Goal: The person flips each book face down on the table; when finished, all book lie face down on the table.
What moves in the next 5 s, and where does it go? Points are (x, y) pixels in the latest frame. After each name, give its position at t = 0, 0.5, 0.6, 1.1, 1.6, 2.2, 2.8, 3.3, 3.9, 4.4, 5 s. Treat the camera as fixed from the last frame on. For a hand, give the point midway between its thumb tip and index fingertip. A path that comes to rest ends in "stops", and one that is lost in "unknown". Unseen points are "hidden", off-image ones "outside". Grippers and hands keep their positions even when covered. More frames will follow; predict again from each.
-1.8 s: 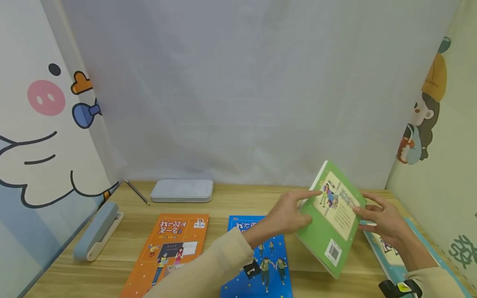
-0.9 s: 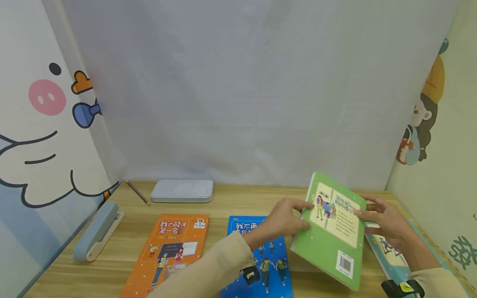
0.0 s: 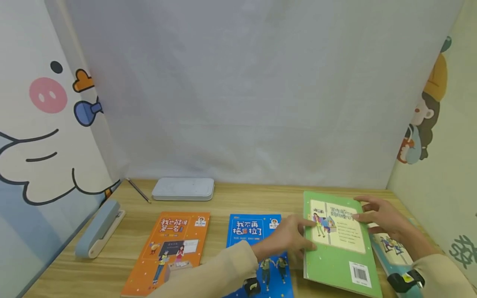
green book: (338, 241) (340, 248) (340, 248) (344, 249) (344, 253) (340, 250) (327, 255) stops
left hand: (309, 231) (311, 243) (312, 244) (313, 248) (313, 247) (312, 245) (310, 245) (306, 236) (278, 243) (266, 260) (259, 278)
right hand: (343, 203) (337, 207) (337, 208) (338, 212) (336, 215) (336, 216) (336, 216) (337, 206) (314, 198) (284, 201) (268, 209)

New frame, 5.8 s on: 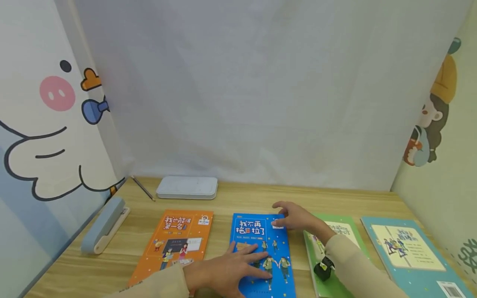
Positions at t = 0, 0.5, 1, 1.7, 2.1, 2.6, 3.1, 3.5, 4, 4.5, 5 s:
bright blue book: (261, 254) (261, 254) (261, 254) (260, 254) (260, 253) (260, 253) (262, 249) (265, 239) (268, 218) (267, 209) (269, 203)
right hand: (267, 211) (266, 213) (269, 213) (270, 216) (270, 216) (272, 215) (276, 210) (281, 199) (289, 187) (292, 182) (294, 182)

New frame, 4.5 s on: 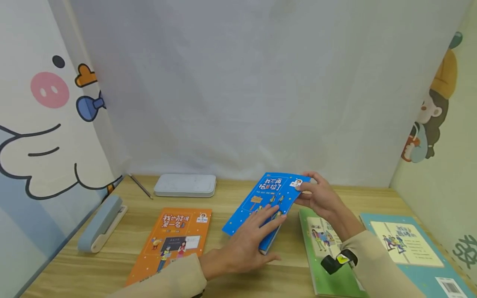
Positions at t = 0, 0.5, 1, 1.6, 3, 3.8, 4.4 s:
bright blue book: (266, 206) (268, 201) (272, 203) (273, 204) (270, 198) stops
left hand: (279, 231) (268, 213) (261, 209) (260, 205) (250, 189) (250, 187) (248, 185)

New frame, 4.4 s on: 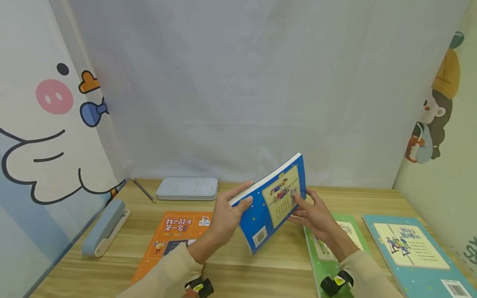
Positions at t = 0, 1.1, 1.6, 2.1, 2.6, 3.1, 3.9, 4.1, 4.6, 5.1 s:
bright blue book: (271, 203) (271, 214) (270, 225) (269, 235) (265, 246) stops
left hand: (249, 187) (245, 200) (245, 214) (245, 234) (243, 250) (244, 253) (231, 237) (221, 232) (200, 244) (192, 256)
right hand: (290, 188) (294, 194) (294, 193) (287, 197) (280, 207) (281, 212) (277, 199) (270, 196) (242, 194) (220, 199)

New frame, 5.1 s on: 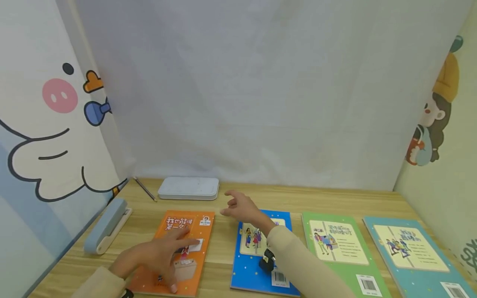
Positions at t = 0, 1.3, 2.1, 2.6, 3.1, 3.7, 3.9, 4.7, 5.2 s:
orange book: (176, 249) (176, 249) (176, 249) (176, 249) (177, 246) (184, 233) (188, 227) (196, 204) (199, 197)
left hand: (192, 255) (192, 261) (190, 261) (191, 260) (192, 256) (201, 241) (203, 236) (211, 228) (204, 211)
right hand: (221, 199) (206, 204) (204, 206) (204, 211) (203, 209) (211, 193) (215, 189) (227, 174) (229, 170)

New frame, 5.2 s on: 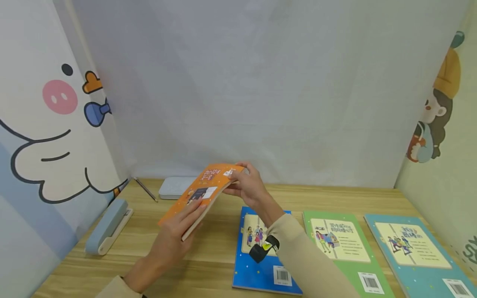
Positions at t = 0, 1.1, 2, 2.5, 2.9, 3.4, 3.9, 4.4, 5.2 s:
orange book: (200, 196) (204, 197) (198, 196) (201, 195) (202, 196) (202, 198) (201, 203) (200, 205) (198, 215)
left hand: (205, 210) (195, 199) (181, 188) (180, 185) (181, 186) (181, 186) (181, 187) (178, 188) (179, 207)
right hand: (230, 169) (229, 165) (234, 169) (230, 177) (231, 178) (231, 180) (231, 183) stops

